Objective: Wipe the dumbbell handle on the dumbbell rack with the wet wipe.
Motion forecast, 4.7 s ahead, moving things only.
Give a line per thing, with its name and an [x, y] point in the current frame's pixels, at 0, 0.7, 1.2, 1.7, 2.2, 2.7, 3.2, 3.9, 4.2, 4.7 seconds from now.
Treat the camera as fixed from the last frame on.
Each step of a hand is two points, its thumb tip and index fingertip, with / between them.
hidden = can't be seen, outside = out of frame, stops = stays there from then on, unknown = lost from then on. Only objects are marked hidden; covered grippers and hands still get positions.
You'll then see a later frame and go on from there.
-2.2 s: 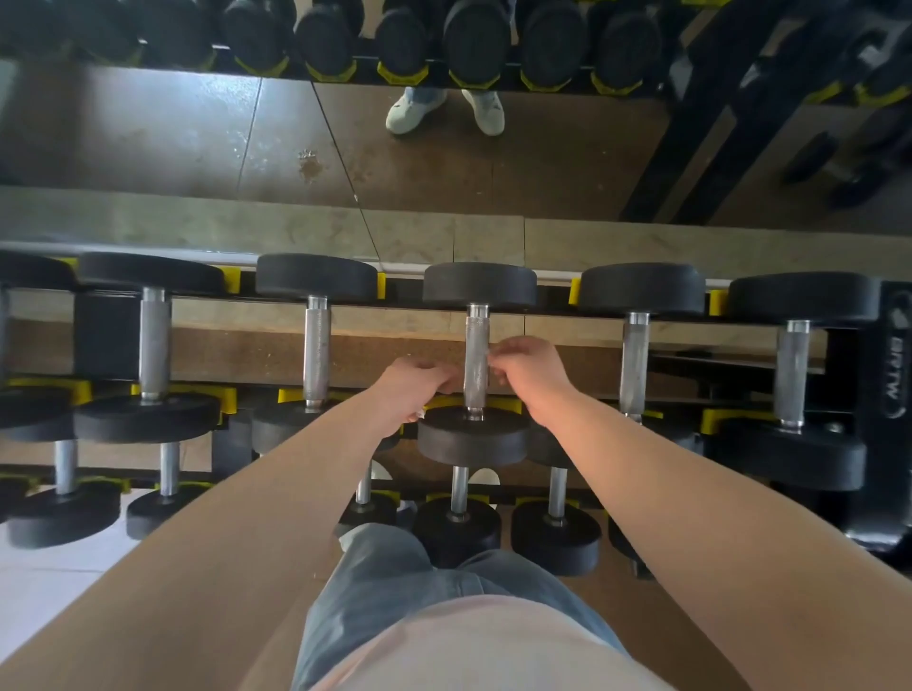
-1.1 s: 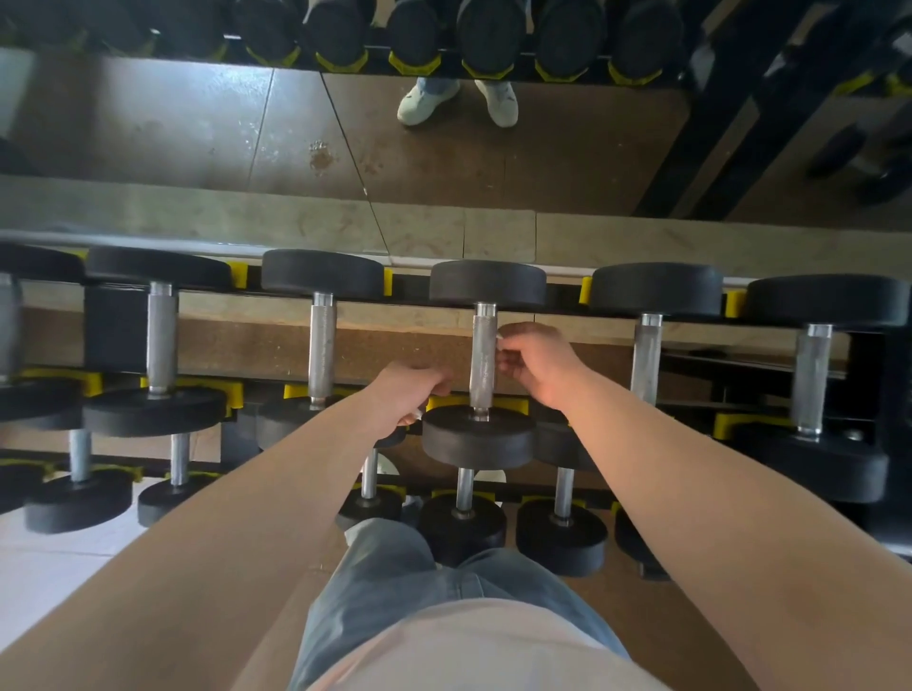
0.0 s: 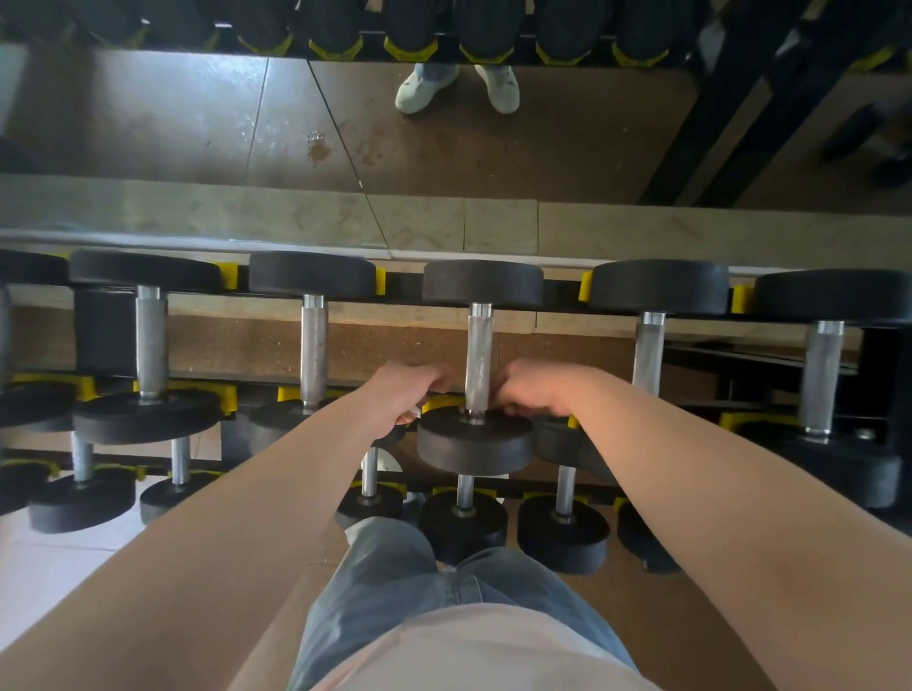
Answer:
small wet wipe: [496, 390] [496, 355] [484, 365] [482, 363] [475, 334] [470, 336] [458, 340] [456, 370] [466, 343] [474, 320]
left hand: [449, 368]/[447, 384] [454, 367]/[448, 382] [459, 371]/[454, 383] [454, 377]/[452, 394] [447, 382]/[451, 391] [414, 387]/[429, 372] [413, 364]/[432, 366] [458, 356]/[459, 355] [475, 334]/[468, 337] [483, 310]/[475, 320]
right hand: [497, 395]/[484, 398] [495, 354]/[487, 348] [477, 364]/[483, 365] [478, 365]/[482, 363] [480, 334]/[472, 330] [473, 336]/[468, 327] [466, 338]/[461, 328] [464, 371]/[470, 353] [486, 382]/[481, 365] [488, 391]/[485, 378]

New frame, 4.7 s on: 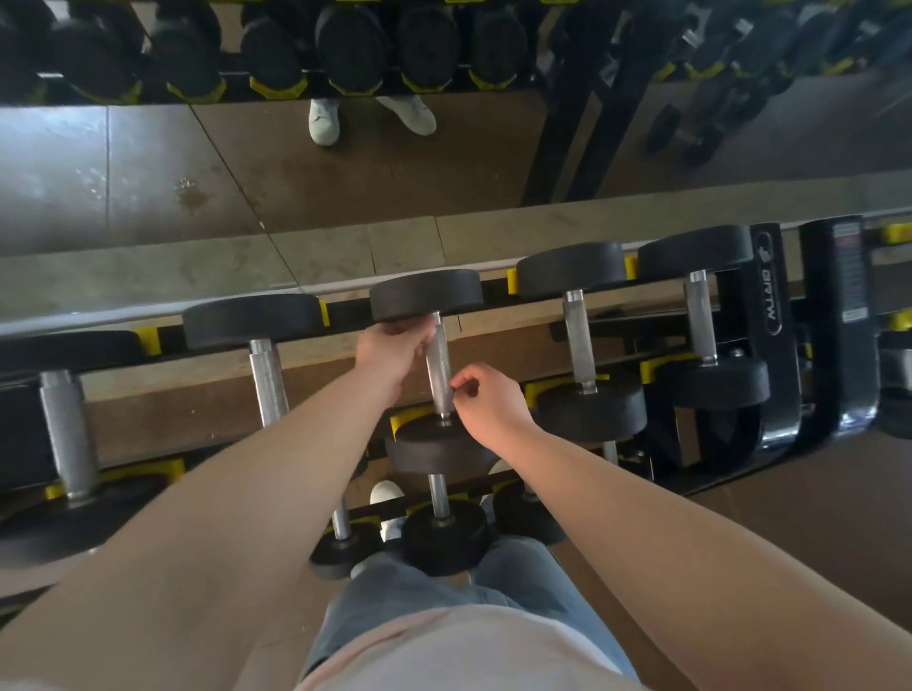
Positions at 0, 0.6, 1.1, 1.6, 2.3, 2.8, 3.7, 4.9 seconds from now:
small wet wipe: [430, 328] [421, 347] hidden hidden hidden hidden [446, 411] [430, 406]
left hand: [437, 317]/[431, 328] [417, 343]/[419, 334] [411, 360]/[421, 349] [423, 372]/[435, 364] [429, 390]/[437, 389] [416, 366]/[427, 353] [447, 416]/[439, 417] [425, 405]/[427, 407]

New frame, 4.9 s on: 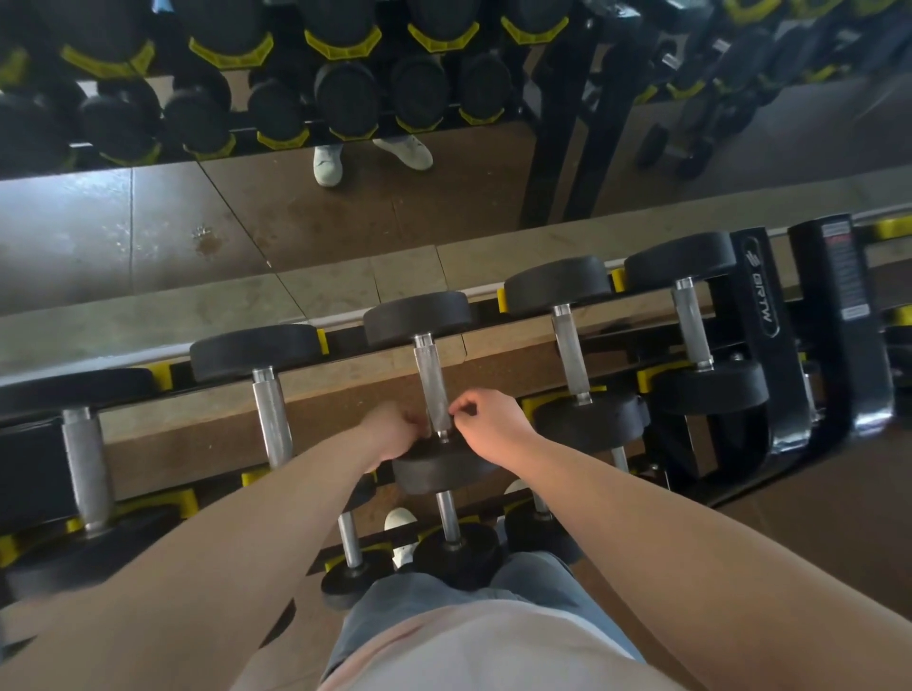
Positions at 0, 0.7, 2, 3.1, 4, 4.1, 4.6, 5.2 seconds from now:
small wet wipe: [428, 426] [421, 408] [604, 359] [588, 364] [574, 332] [579, 370] [581, 363] [583, 342]
left hand: [423, 425]/[426, 426] [410, 409]/[412, 412] [607, 344]/[597, 350] [566, 356]/[561, 353] [551, 369]/[550, 363] [554, 369]/[553, 366] [553, 382]/[551, 380] [544, 377]/[544, 375]
right hand: [456, 410]/[446, 406] [455, 410]/[445, 406] [608, 356]/[600, 350] [593, 368]/[587, 367] [577, 332]/[568, 330] [581, 372]/[573, 373] [583, 368]/[574, 364] [581, 342]/[577, 339]

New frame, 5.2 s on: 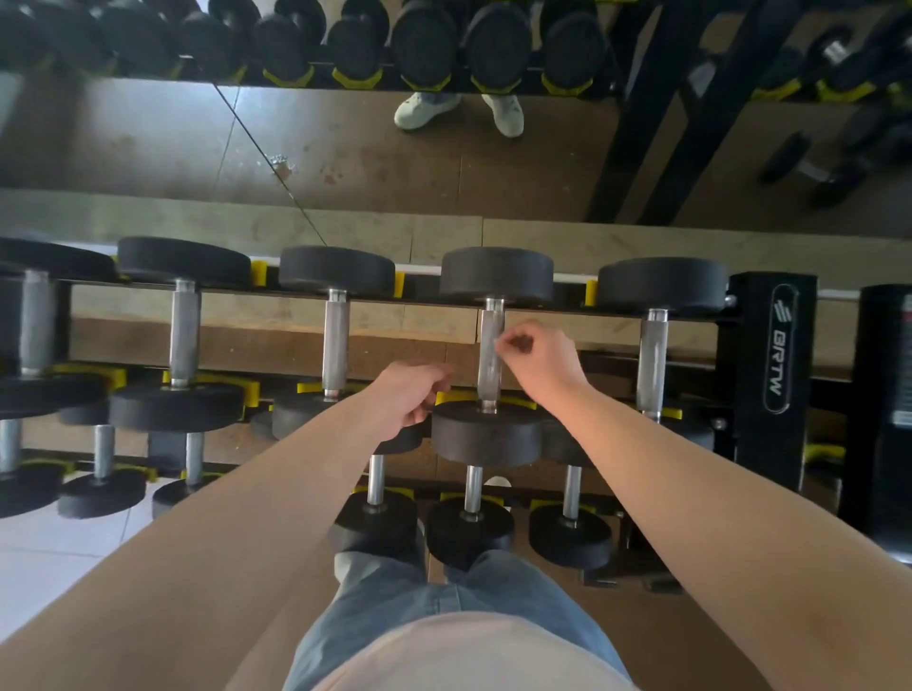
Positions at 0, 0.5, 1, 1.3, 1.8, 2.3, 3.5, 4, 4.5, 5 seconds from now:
small wet wipe: [499, 345] [508, 331] [506, 346] [506, 363] [507, 362] [505, 377] [507, 368] [505, 377] [506, 385] [494, 390]
left hand: [446, 369]/[450, 368] [451, 366]/[451, 370] [449, 365]/[450, 371] [450, 364]/[454, 373] [454, 364]/[454, 377] [451, 366]/[451, 381] [453, 369]/[452, 385] [456, 366]/[455, 381] [465, 362]/[466, 368] [470, 372]/[481, 368]
right hand: [496, 344]/[494, 340] [508, 332]/[497, 328] [506, 350]/[493, 345] [508, 365]/[498, 358] [503, 362]/[489, 357] [501, 386]/[485, 381] [500, 381]/[485, 375] [508, 386]/[495, 382] [507, 388]/[498, 389] [494, 393]/[487, 388]

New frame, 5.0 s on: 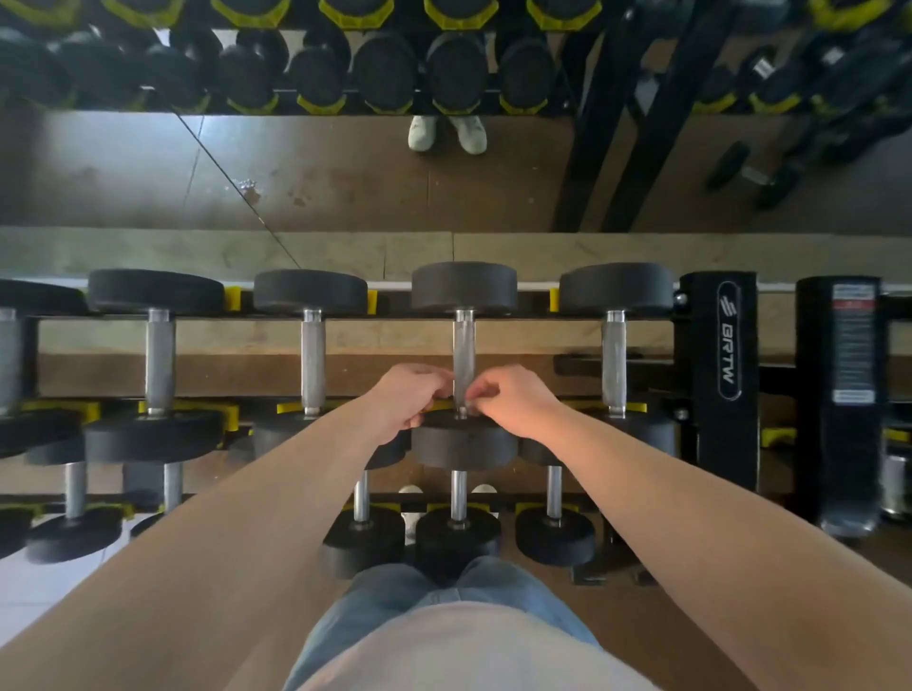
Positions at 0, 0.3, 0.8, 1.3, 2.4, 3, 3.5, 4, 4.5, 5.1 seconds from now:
small wet wipe: [469, 396] [459, 380] [451, 337] [458, 398] [457, 409] [448, 399] [451, 351] [451, 393] [452, 391] [452, 377]
left hand: [444, 381]/[455, 376] [460, 376]/[457, 371] [455, 331]/[451, 332] [461, 396]/[464, 397] [452, 405]/[452, 407] [450, 394]/[452, 395] [447, 353]/[460, 349] [458, 395]/[465, 400] [454, 386]/[462, 393] [450, 368]/[459, 372]
right hand: [469, 399]/[462, 395] [458, 381]/[457, 369] [477, 371]/[474, 358] [478, 377]/[469, 370] [479, 375]/[471, 372] [482, 376]/[475, 373] stops

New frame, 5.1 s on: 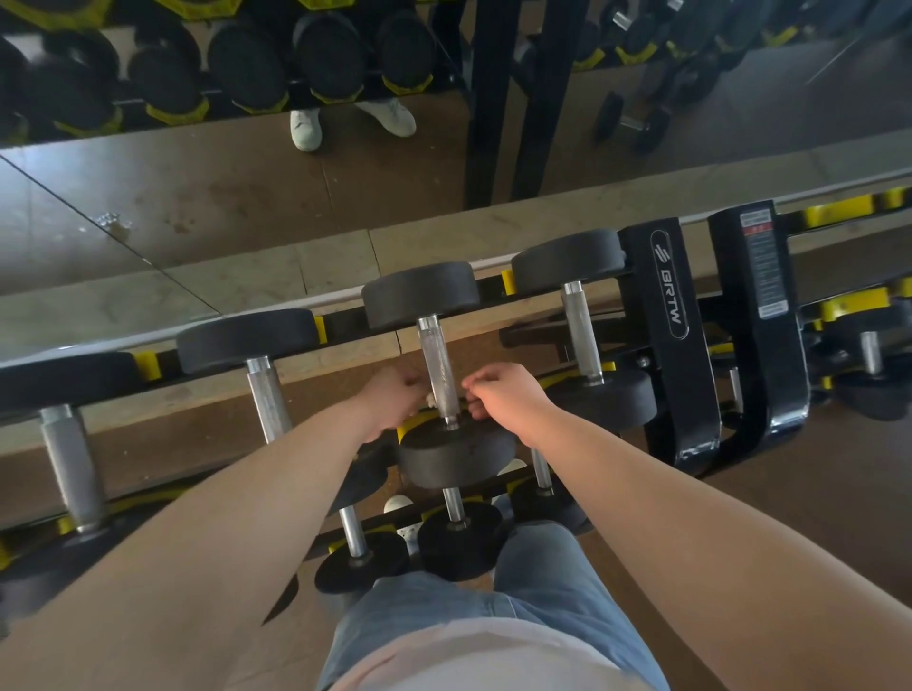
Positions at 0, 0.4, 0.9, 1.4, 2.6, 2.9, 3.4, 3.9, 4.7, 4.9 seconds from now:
small wet wipe: [429, 388] [429, 393] [425, 367] [432, 346] [437, 338] [434, 331] [437, 370] [458, 386] [448, 342] [455, 374]
left hand: [426, 380]/[434, 380] [429, 386]/[442, 389] [423, 363]/[426, 362] [436, 339]/[432, 340] [409, 368]/[420, 358] [406, 367]/[418, 358] [406, 383]/[417, 375] [415, 377]/[428, 371] [420, 387]/[430, 384] [421, 385]/[430, 385]
right hand: [468, 384]/[461, 382] [479, 388]/[465, 385] [475, 387]/[464, 384] [473, 386]/[460, 385] [443, 340]/[436, 329] [436, 336]/[436, 326] [440, 369]/[434, 364] [456, 382]/[456, 379] [442, 337]/[426, 326] [452, 382]/[434, 377]

